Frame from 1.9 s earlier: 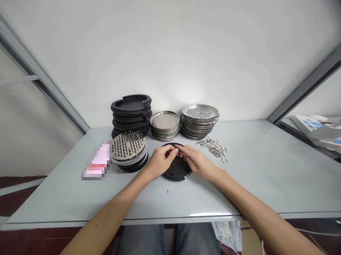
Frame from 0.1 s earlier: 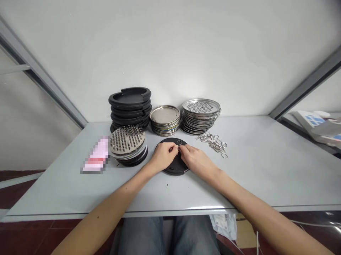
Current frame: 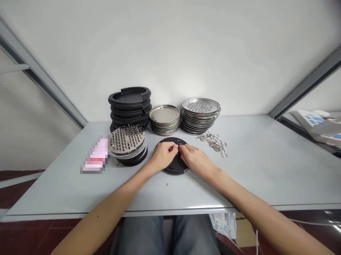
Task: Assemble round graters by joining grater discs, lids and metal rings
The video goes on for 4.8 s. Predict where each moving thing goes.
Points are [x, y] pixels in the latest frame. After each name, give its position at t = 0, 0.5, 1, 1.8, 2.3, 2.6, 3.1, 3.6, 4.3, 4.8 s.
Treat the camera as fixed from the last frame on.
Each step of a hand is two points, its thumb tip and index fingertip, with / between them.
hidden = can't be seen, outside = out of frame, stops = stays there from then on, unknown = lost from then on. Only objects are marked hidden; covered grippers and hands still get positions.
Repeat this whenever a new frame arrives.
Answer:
small metal wire hook: [178, 147] [177, 147] [175, 141] [174, 140] [175, 142] [175, 146] [175, 143] [176, 139] stops
tiny metal ring fastener: hidden hidden [182, 140] [180, 139] [179, 139] [179, 134] [176, 137] hidden hidden [177, 135]
left hand: [177, 146]/[175, 154] [176, 146]/[174, 154] [172, 139]/[173, 148] [170, 139]/[174, 145] [170, 141]/[173, 146] [172, 141]/[174, 144] [173, 141]/[174, 142] [177, 141]/[172, 142] [179, 141]/[179, 143] [175, 141]/[176, 147]
right hand: [183, 153]/[181, 154] [182, 152]/[179, 152] [185, 141]/[181, 140] [181, 142]/[180, 143] [180, 141]/[179, 139] [180, 134]/[178, 135] [178, 140]/[175, 140] [178, 139]/[176, 139] [178, 138]/[176, 137] [179, 135]/[177, 135]

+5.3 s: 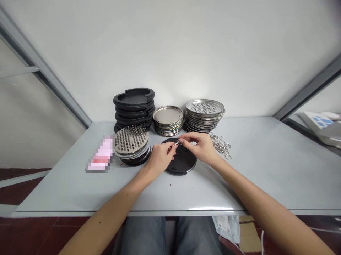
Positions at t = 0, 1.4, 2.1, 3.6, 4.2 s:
right hand: [180, 140]/[178, 139] [181, 142]/[179, 143] [179, 143]/[178, 144] [185, 143]/[181, 142] [188, 141]/[187, 142]

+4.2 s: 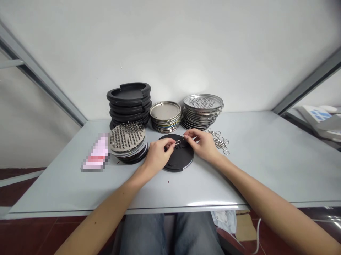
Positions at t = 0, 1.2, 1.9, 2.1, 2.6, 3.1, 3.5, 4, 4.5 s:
right hand: [186, 137]/[185, 138] [189, 138]/[186, 138] [189, 139]/[184, 138] [189, 139]/[184, 138] [188, 138]/[185, 138] [188, 138]/[186, 140] [187, 139]/[186, 141] [189, 138]/[184, 136] [188, 138]/[180, 133]

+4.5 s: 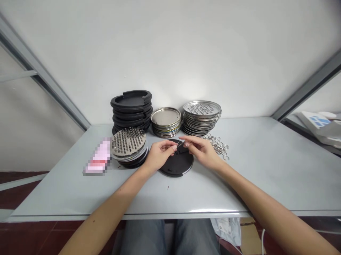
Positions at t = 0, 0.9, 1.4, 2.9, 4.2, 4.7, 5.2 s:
small metal wire hook: [180, 144] [180, 151] [181, 152] [180, 149] stops
left hand: [177, 147]/[177, 145] [179, 152]/[181, 161] [179, 152]/[180, 161] [176, 150]/[174, 159] [178, 151]/[176, 159] stops
right hand: [187, 144]/[179, 138] [187, 151]/[179, 150] [188, 152]/[179, 151] [184, 149]/[179, 147] [184, 151]/[178, 152] [186, 150]/[179, 151] [184, 149]/[179, 147]

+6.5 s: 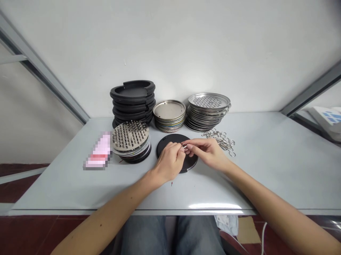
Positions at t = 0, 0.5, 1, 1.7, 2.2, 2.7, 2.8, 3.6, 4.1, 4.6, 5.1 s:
right hand: [188, 147]/[181, 145] [188, 148]/[182, 146] [190, 147]/[183, 147] [190, 147]/[185, 148] [190, 147]/[185, 148] [192, 146]/[184, 144] [191, 146]/[183, 143] [192, 144]/[187, 142] [194, 150]/[189, 143] [194, 145]/[191, 145] [194, 153]/[189, 157]

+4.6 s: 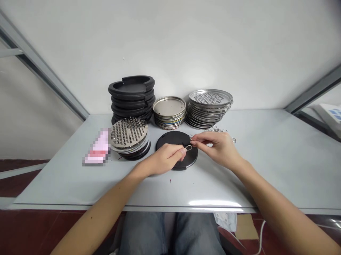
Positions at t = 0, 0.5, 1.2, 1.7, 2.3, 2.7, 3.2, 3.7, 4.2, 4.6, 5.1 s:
left hand: [184, 150]/[180, 162] [185, 150]/[179, 162] [185, 149]/[179, 161] [184, 145]/[178, 158] [184, 147]/[179, 160] [184, 148]/[179, 160] [184, 148]/[180, 160] [185, 145]/[180, 160] [183, 144]/[178, 156] [184, 147]/[184, 147] [181, 147]/[185, 147]
right hand: [194, 142]/[190, 142] [193, 150]/[188, 154] [193, 149]/[185, 145] [194, 152]/[186, 153] [191, 152]/[187, 151] [192, 150]/[188, 149] [189, 151]/[182, 148] [187, 152]/[182, 147] [188, 150]/[184, 140] [189, 147]/[188, 143] [188, 146]/[187, 144]

